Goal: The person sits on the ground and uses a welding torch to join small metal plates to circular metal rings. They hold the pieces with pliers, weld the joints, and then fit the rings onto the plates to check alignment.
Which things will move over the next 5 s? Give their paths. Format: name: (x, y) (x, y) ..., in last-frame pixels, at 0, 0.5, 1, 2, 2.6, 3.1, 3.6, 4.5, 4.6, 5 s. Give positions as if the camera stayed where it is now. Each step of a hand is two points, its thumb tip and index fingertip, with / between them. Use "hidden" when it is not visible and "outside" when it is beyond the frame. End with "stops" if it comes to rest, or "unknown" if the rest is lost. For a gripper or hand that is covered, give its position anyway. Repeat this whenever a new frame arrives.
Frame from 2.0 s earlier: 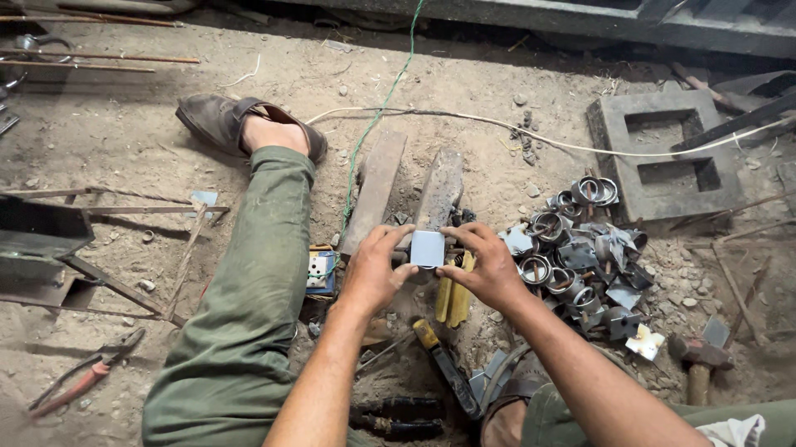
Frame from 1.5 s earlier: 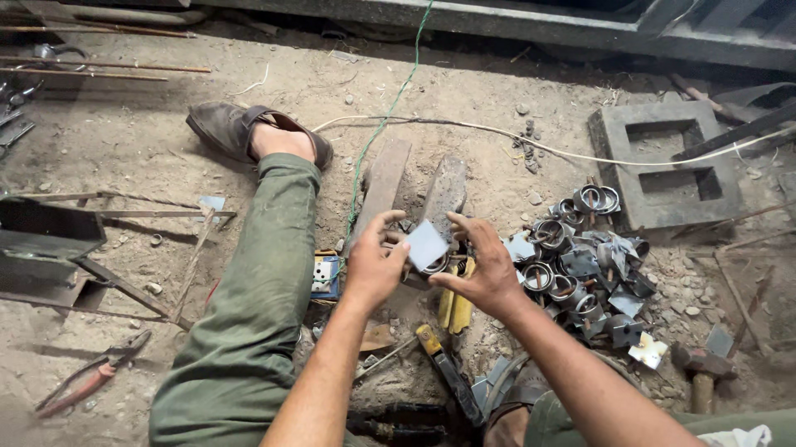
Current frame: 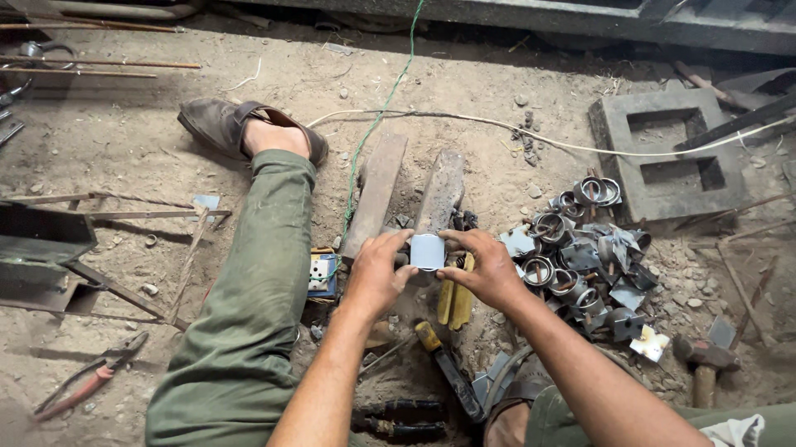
left hand: (414, 272)/(410, 230) (415, 274)/(410, 232) (416, 274)/(410, 232) (418, 273)/(413, 231) (419, 270)/(417, 227) (406, 247)/(408, 214) (419, 277)/(416, 229) stops

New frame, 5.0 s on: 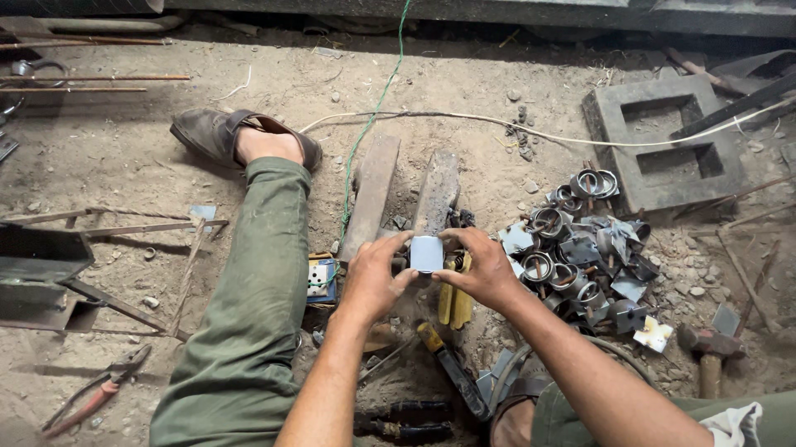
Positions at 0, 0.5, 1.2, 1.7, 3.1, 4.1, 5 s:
black-handled pliers: (399, 421) (399, 421) (399, 421) (399, 421) (399, 421) (369, 435) (448, 313)
left hand: (415, 275)/(410, 232) (415, 276)/(410, 232) (415, 276)/(409, 233) (415, 276)/(408, 232) (371, 248)/(363, 211) (365, 250)/(354, 219) (420, 290)/(425, 280)
right hand: (435, 276)/(441, 236) (434, 276)/(442, 236) (434, 276)/(442, 235) (434, 277)/(442, 235) (465, 240)/(487, 235) (410, 442)/(372, 413) (440, 347)/(447, 286)

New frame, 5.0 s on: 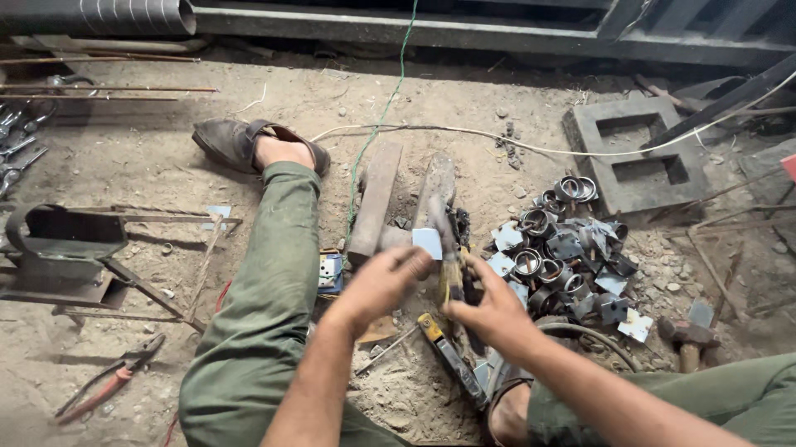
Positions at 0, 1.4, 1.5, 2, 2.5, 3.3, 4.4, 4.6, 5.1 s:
black-handled pliers: (453, 273) (375, 249) (393, 260) (408, 268) stops
yellow and black welding electrode holder: (450, 358) (597, 258) (608, 258) (556, 279) (527, 293) (521, 303) stops
left hand: (426, 261)/(429, 256) (375, 278)/(365, 263) (390, 289)/(379, 275) (401, 302)/(386, 285) (404, 302)/(387, 277) stops
right hand: (444, 312)/(449, 262) (599, 262)/(599, 271) (608, 256)/(611, 255) (534, 285)/(548, 271) (502, 306)/(525, 283) (498, 314)/(515, 290) (501, 314)/(520, 290) (499, 313)/(519, 287) (500, 316)/(519, 295)

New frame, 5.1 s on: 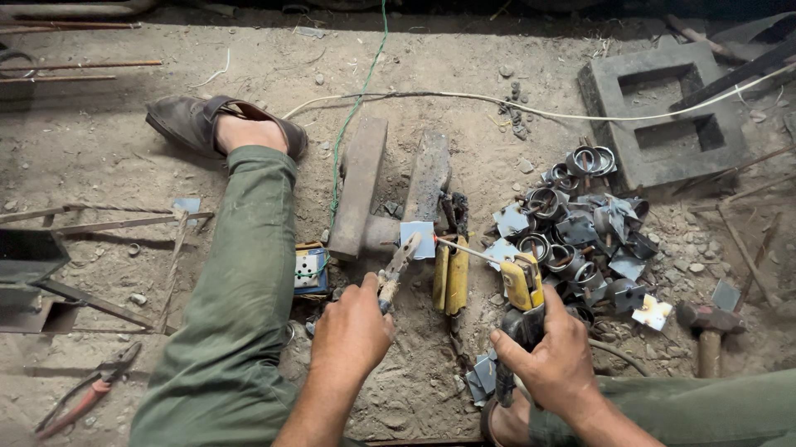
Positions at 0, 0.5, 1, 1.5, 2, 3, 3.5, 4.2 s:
black-handled pliers: (393, 274) (393, 273) (392, 273) (389, 275) (390, 278) (370, 284) (368, 283) (387, 272)
yellow and black welding electrode holder: (524, 314) (528, 307) (521, 314) (547, 303) (529, 311) (533, 306) (533, 306) (527, 309)
left hand: (387, 319)/(367, 281) (386, 317)/(368, 286) (388, 320)/(366, 278) (385, 317)/(365, 282) (385, 321)/(366, 284) (363, 329)/(344, 302) (363, 326)/(344, 301) (382, 316)/(364, 285)
right hand: (497, 332)/(519, 306) (504, 329)/(530, 304) (495, 330)/(515, 286) (512, 317)/(537, 280) (501, 329)/(520, 293) stops

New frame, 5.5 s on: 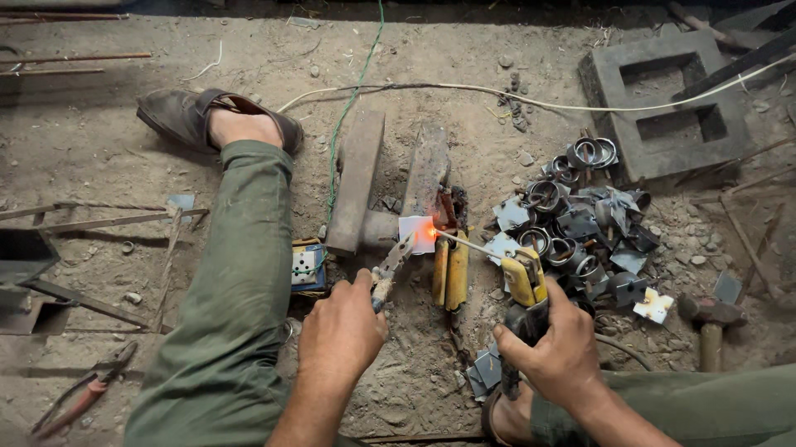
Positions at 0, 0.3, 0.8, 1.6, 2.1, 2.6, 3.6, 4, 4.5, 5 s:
yellow and black welding electrode holder: (526, 308) (525, 308) (524, 307) (528, 308) (524, 308) (549, 300) (513, 283) (501, 283) stops
left hand: (381, 315)/(362, 287) (381, 317)/(362, 287) (379, 316)/(360, 285) (380, 320)/(359, 291) (378, 320)/(359, 293) (377, 319)/(358, 274) (400, 315)/(365, 275) stops
right hand: (498, 327)/(517, 290) (497, 328)/(515, 289) (500, 334)/(536, 275) (499, 327)/(519, 293) (495, 329)/(514, 286) (515, 313)/(538, 283) (484, 303)/(499, 265) (474, 307)/(493, 262) (481, 305)/(500, 268) (477, 310)/(509, 255)

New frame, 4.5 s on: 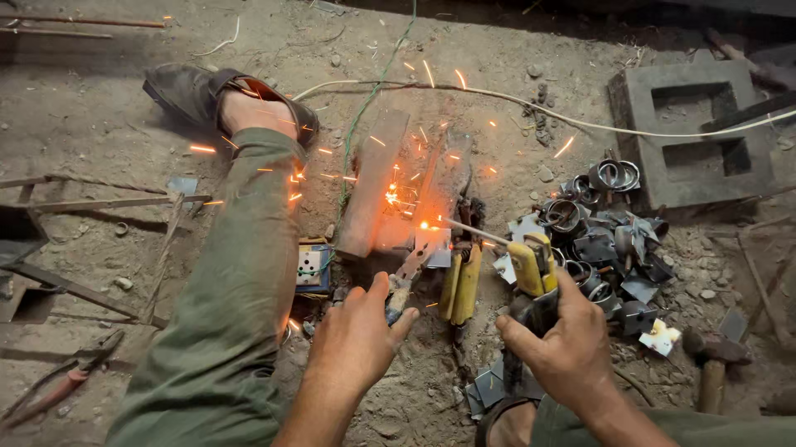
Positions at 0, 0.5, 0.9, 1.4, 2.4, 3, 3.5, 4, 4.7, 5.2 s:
black-handled pliers: (403, 282) (405, 280) (404, 286) (401, 294) (397, 298) stops
yellow and black welding electrode holder: (535, 298) (527, 298) (528, 294) (550, 321) (517, 337) (526, 335) (520, 333) (512, 329) (508, 329) (525, 332)
left hand: (413, 317)/(377, 278) (413, 317)/(377, 278) (406, 312)/(377, 282) (413, 334)/(377, 285) (402, 331)/(374, 299) (400, 333)/(376, 308) (400, 328)/(375, 299) (399, 327)/(378, 308) (401, 327)/(393, 306) (398, 330)/(373, 301)
right hand: (503, 319)/(525, 282) (497, 323)/(534, 268) (497, 315)/(540, 266) (516, 340)/(543, 300) (482, 357)/(505, 307) (490, 354)/(506, 314) (487, 349)/(508, 315) (485, 352)/(506, 303) (481, 348)/(495, 309) (490, 347)/(511, 302)

